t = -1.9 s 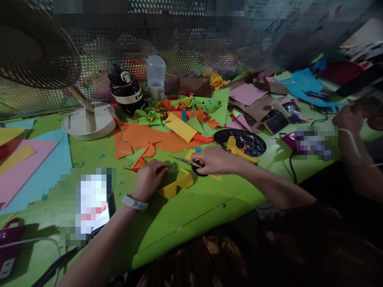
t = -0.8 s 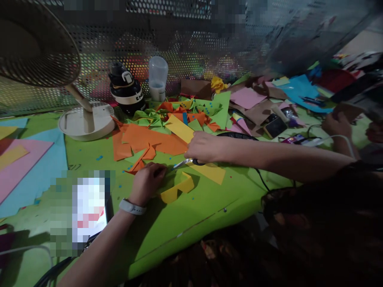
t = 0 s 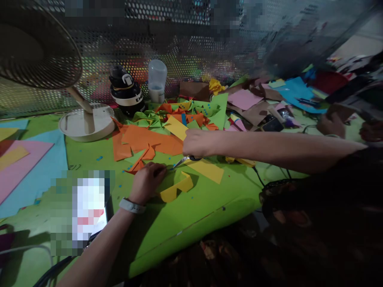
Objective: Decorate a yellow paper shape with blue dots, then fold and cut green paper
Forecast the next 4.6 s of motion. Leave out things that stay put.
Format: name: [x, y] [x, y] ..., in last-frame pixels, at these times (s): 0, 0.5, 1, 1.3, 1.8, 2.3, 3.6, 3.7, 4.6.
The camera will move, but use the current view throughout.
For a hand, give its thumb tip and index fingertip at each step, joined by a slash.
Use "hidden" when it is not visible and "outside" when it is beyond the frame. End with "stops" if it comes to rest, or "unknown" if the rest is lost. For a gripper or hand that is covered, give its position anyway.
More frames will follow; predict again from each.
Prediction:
black-handled scissors: [186, 159] [185, 159] [180, 158] [180, 158] [190, 159] [189, 163] [194, 166] [190, 169] [186, 174]
left hand: [166, 169]/[165, 169] [165, 170]/[166, 169] [165, 171]/[166, 168] [165, 171]/[166, 169] [165, 163]/[164, 168] [175, 171]/[173, 176] [163, 164]/[164, 167] [163, 165]/[165, 168] [166, 167]/[168, 171]
right hand: [193, 150]/[194, 156] [194, 151]/[194, 155] [184, 147]/[190, 153] [188, 147]/[189, 153] [201, 155]/[196, 156] [200, 157]/[200, 159] [190, 178]/[184, 166] [189, 183]/[182, 171] [186, 187]/[176, 176]

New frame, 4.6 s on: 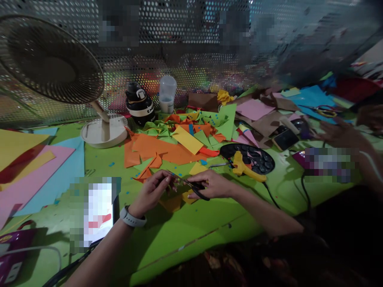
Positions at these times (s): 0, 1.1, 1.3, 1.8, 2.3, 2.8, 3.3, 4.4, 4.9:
black-handled scissors: [191, 185] [196, 166] [201, 163] [202, 164] [206, 172] [206, 178] [201, 173] stops
notched yellow paper shape: [180, 199] [180, 199] [180, 199] [180, 199] [182, 198] [183, 209] [182, 204] [180, 206] [180, 207]
left hand: [172, 177]/[174, 181] [167, 171]/[170, 172] [169, 173]/[172, 173] [171, 177]/[170, 177] [164, 210]/[167, 194] [164, 214]/[167, 213] [165, 214]/[169, 212] [162, 214]/[168, 214] [161, 212]/[168, 212]
right hand: [190, 199]/[180, 186] [192, 175]/[193, 164] [199, 171]/[200, 161] [201, 167]/[201, 160] [206, 173]/[202, 161] [210, 173]/[205, 171] [229, 176]/[234, 162] [185, 185]/[181, 171] [183, 188]/[179, 173]

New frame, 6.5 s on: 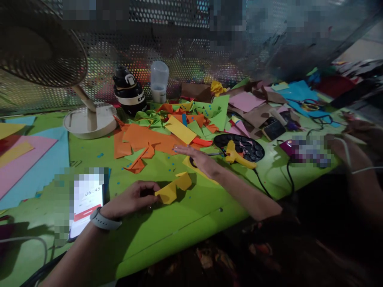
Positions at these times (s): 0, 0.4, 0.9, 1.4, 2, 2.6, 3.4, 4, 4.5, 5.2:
notched yellow paper shape: [174, 187] [173, 184] [172, 189] [173, 184] [176, 177] [176, 175] [181, 178] [183, 178] [184, 183] [179, 185]
left hand: [162, 198]/[160, 201] [167, 189]/[165, 192] [166, 193]/[164, 196] [167, 187]/[168, 188] [171, 185]/[171, 187] [170, 185]/[171, 187] [170, 185]/[174, 189] [173, 187]/[177, 191] [175, 190]/[174, 194] [161, 175]/[168, 181]
right hand: [188, 148]/[173, 150] [183, 191]/[169, 178] [175, 206]/[165, 185] [181, 188]/[172, 178] [181, 193]/[171, 180] [180, 194]/[170, 183] [183, 180]/[184, 155] [179, 187]/[181, 157] [181, 183]/[179, 159] [182, 182]/[177, 167]

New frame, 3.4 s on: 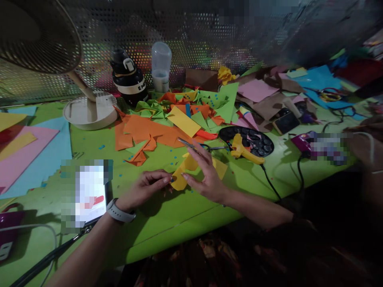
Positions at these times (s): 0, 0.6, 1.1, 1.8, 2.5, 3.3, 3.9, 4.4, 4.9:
notched yellow paper shape: [183, 172] [185, 173] [186, 177] [181, 180] [180, 180] [173, 175] [171, 167] [170, 167] [158, 156]
yellow hot glue gun: [244, 150] [244, 150] [244, 150] [244, 150] [244, 150] [244, 150] [238, 144] stops
small blue paper dot: hidden hidden hidden [168, 181] [169, 177] [165, 173] [159, 164] [158, 164] [145, 157]
left hand: [172, 180]/[175, 183] [175, 182]/[178, 185] [177, 185]/[176, 188] [162, 169]/[169, 175] [169, 177]/[166, 183] [168, 179]/[165, 178] [163, 173]/[155, 173] [161, 172]/[152, 173] [150, 166]/[143, 166]
right hand: [185, 175]/[186, 148] [181, 182]/[183, 151] [183, 177]/[181, 153] [184, 177]/[179, 161] [183, 176]/[177, 162] [181, 171]/[177, 160] [228, 146]/[237, 133] [228, 148]/[236, 139] [234, 144]/[236, 133]

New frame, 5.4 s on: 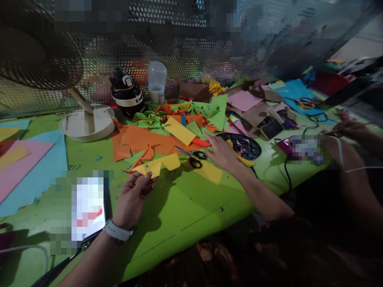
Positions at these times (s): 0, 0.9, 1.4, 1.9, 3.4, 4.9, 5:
yellow hot glue gun: [239, 155] [231, 153] [215, 158] [186, 177] [184, 180] [201, 173] [216, 165]
small blue paper dot: [147, 167] [144, 166] [149, 168] [152, 168] [154, 170] [149, 167] [142, 164]
left hand: [151, 176]/[144, 175] [149, 175]/[142, 175] [154, 177]/[148, 178] [156, 178]/[152, 178] [158, 180]/[155, 181] [154, 179]/[148, 180] [146, 175]/[141, 177]
right hand: [206, 148]/[203, 134] [240, 163]/[233, 142] [209, 165]/[211, 146] [180, 186]/[179, 157] [179, 189]/[177, 160] [198, 178]/[198, 149] [213, 167]/[221, 142]

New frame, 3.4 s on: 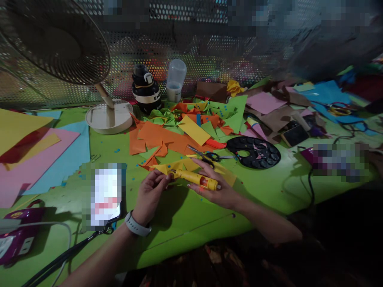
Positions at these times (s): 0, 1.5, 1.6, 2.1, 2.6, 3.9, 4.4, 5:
notched yellow paper shape: [174, 166] [173, 163] [168, 159] [162, 154] [159, 153] [176, 159] stops
yellow hot glue gun: [199, 179] [216, 175] [232, 168] [251, 165] [254, 164] stops
small blue paper dot: [168, 167] [164, 163] [157, 159] [151, 157] [148, 155] [172, 156] stops
left hand: [171, 177]/[168, 177] [167, 175]/[162, 176] [160, 171]/[155, 172] [155, 167]/[150, 167] [152, 165]/[147, 166] [177, 166]/[172, 168] stops
right hand: [191, 188]/[191, 159] [211, 179]/[214, 149] [228, 169]/[238, 144] [242, 173]/[260, 143] [179, 174]/[180, 156] [186, 177]/[178, 156] [179, 184]/[175, 158] [185, 176]/[179, 161]

